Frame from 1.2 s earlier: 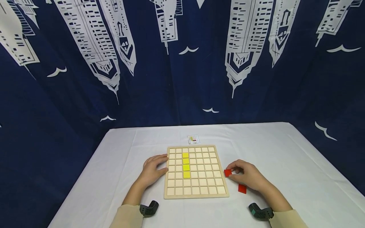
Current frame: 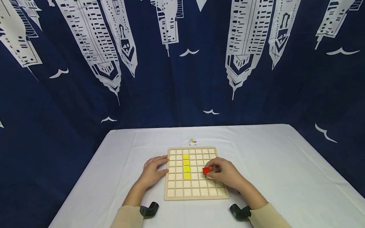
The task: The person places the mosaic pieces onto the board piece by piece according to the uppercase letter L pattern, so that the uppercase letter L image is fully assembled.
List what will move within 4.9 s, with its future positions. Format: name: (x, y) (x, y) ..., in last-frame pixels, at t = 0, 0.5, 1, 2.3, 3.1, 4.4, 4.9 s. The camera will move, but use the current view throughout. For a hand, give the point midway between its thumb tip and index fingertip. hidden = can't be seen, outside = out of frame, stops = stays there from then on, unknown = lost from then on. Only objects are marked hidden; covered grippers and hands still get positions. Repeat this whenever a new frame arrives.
red square mosaic tile: (206, 170) (196, 174) stops
red square mosaic tile: (242, 190) (242, 190) (242, 190) (242, 190) (242, 190) (240, 188) (237, 184)
right hand: (210, 172) (199, 175) (198, 176) (211, 169) (234, 170) (242, 187) (242, 185)

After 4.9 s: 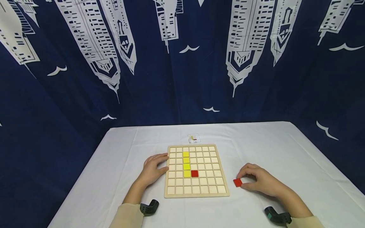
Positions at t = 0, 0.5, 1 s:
red square mosaic tile: (238, 182) (229, 174) (211, 171)
right hand: (242, 183) (235, 175) (217, 172)

